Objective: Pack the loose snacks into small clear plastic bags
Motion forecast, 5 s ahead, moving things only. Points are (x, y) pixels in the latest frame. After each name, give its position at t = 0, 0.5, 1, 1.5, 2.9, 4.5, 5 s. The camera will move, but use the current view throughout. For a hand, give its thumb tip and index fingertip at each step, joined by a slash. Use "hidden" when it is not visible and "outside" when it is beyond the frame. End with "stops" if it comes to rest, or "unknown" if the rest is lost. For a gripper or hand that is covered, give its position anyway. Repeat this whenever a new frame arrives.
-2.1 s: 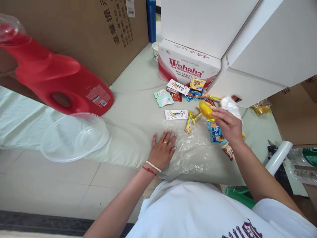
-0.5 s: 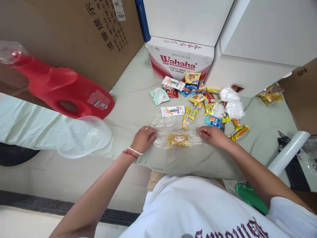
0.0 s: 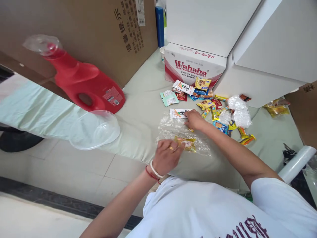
golden yellow snack packet: (185, 143) (185, 141) (184, 141) (191, 143) (194, 141) (274, 110) hidden
clear plastic wrap sheet: (184, 136) (186, 137) (179, 140) (192, 144) (194, 141) (274, 109) hidden
left hand: (176, 149)/(183, 144) (177, 136)/(176, 134) (162, 136)/(161, 136) (185, 142)/(185, 143) (188, 142)/(186, 134) unknown
right hand: (186, 123)/(185, 118) (187, 125)/(186, 125) (186, 151)/(177, 147) (203, 146)/(197, 143) (204, 139)/(203, 133) (277, 108)/(282, 111) (265, 105)/(272, 101)

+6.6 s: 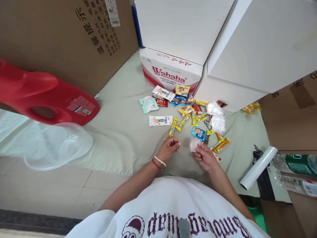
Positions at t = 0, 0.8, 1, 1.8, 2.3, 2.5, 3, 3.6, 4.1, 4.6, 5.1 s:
clear plastic wrap sheet: (195, 144) (186, 148) (180, 148) (170, 149) (176, 148) (177, 144) (173, 153) (168, 153) (172, 154) (168, 144) (168, 144)
left hand: (183, 143)/(180, 145) (177, 146)/(176, 148) (172, 144)/(171, 144) (166, 136)/(168, 138) (165, 143)/(166, 147) (181, 150)/(177, 149) (156, 146)/(152, 150) (161, 155)/(150, 155) (154, 157)/(146, 156) (154, 143)/(150, 155) (153, 148)/(145, 146)
right hand: (194, 148)/(196, 147) (198, 141)/(194, 140) (188, 144)/(189, 145) (182, 160)/(185, 146) (188, 145)/(187, 149) (184, 149)/(182, 149) (194, 151)/(194, 154) (188, 141)/(188, 142) (189, 143)/(189, 143) (190, 150)/(191, 140) (184, 141)/(187, 140)

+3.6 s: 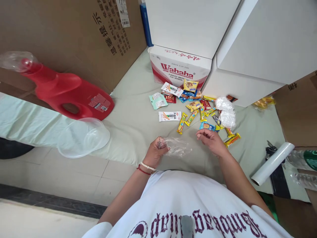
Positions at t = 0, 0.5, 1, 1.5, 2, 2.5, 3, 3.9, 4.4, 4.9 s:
clear plastic wrap sheet: (177, 146) (182, 147) (177, 138) (178, 137) (179, 134) (184, 130) (181, 148) stops
bunch of yellow snack bars: (187, 120) (187, 120) (187, 120) (187, 120) (187, 120) (187, 120) (187, 120) (187, 119) (189, 107) (204, 106)
left hand: (171, 147)/(161, 147) (165, 149)/(157, 148) (164, 136)/(161, 147) (163, 141)/(156, 139) (151, 132)/(147, 126) (167, 129)/(165, 130) (158, 154)/(156, 143) (159, 161)/(167, 155) (158, 161)/(166, 155) (160, 160)/(164, 151)
right hand: (197, 135)/(197, 136) (198, 136)/(198, 137) (199, 144)/(199, 134) (194, 134)/(196, 134) (198, 131)/(202, 133) (199, 134)/(207, 124) (204, 158)/(204, 145) (193, 114)/(190, 114) (193, 114)/(193, 110) (204, 113)/(208, 110)

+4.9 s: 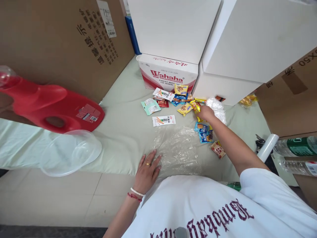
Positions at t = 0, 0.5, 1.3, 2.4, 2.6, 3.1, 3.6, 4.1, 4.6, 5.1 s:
clear plastic wrap sheet: (176, 149) (176, 149) (176, 149) (176, 151) (177, 147) (175, 144) (175, 139) (171, 141) (166, 142) (174, 145)
bunch of yellow snack bars: (196, 108) (172, 148) (171, 149) (179, 147) (179, 147) (179, 147) (179, 147) (178, 146) (177, 149) (174, 146)
left hand: (158, 166)/(162, 156) (160, 167)/(159, 151) (160, 167)/(157, 151) (152, 170)/(158, 170) (154, 151)/(155, 152) (157, 151)/(157, 152) (156, 140)/(156, 139) (163, 154)/(169, 150) (173, 151)/(176, 150) (158, 146)/(162, 145)
right hand: (197, 115)/(201, 111) (178, 153)/(177, 148) (175, 155)/(171, 145) (198, 167)/(196, 169) (197, 147)/(197, 150) (196, 165)/(194, 165) (195, 136)/(196, 137) (175, 132)/(174, 125) (179, 148)/(174, 148) (178, 153)/(171, 152)

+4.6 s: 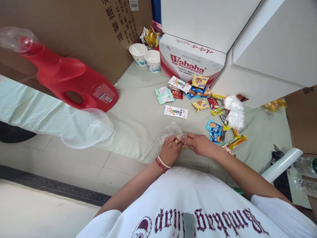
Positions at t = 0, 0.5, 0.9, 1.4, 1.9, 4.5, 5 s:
clear plastic wrap sheet: (174, 135) (182, 140) (186, 140) (189, 139) (186, 138) hidden hidden
bunch of yellow snack bars: (184, 143) (182, 140) (183, 140) (188, 139) (186, 138) hidden hidden
left hand: (181, 145)/(184, 145) (167, 138)/(171, 138) (170, 139)/(166, 137) (189, 147)/(191, 141) (187, 148)/(192, 143) (162, 139)/(164, 138) (154, 69)/(153, 60)
right hand: (187, 143)/(182, 142) (186, 148)/(178, 146) (186, 151)/(179, 147) (199, 142)/(195, 137) (196, 139)/(193, 140) unknown

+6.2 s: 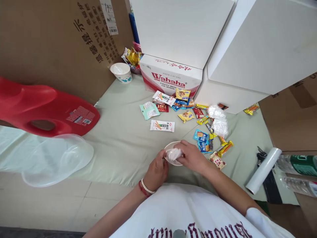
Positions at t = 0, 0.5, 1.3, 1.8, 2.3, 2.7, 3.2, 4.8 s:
white paper cup with teal print: (174, 154) (181, 150) (271, 104) (264, 102) stops
white paper cup with teal print: (121, 73) (121, 73) (121, 73) (120, 73) (133, 91) (172, 141) (173, 142) (273, 100)
crumpled clear plastic wad: (174, 154) (197, 117) stops
crumpled clear plastic wad: (120, 69) (120, 69) (120, 69) (118, 68) (134, 90) (170, 138) (167, 140) (210, 108)
left hand: (164, 161)/(167, 150) (171, 161)/(178, 161) (165, 148)/(166, 145) (132, 80)/(127, 85) (131, 92)/(132, 95) (165, 151)/(169, 147) (164, 156)/(171, 150) (161, 154)/(162, 151)
right hand: (178, 156)/(174, 151) (219, 119)/(223, 107) (274, 108)/(277, 108) (254, 146)/(251, 146) (250, 149)/(247, 148) (175, 144)/(173, 141) (171, 145)/(169, 143) (280, 89)/(277, 88)

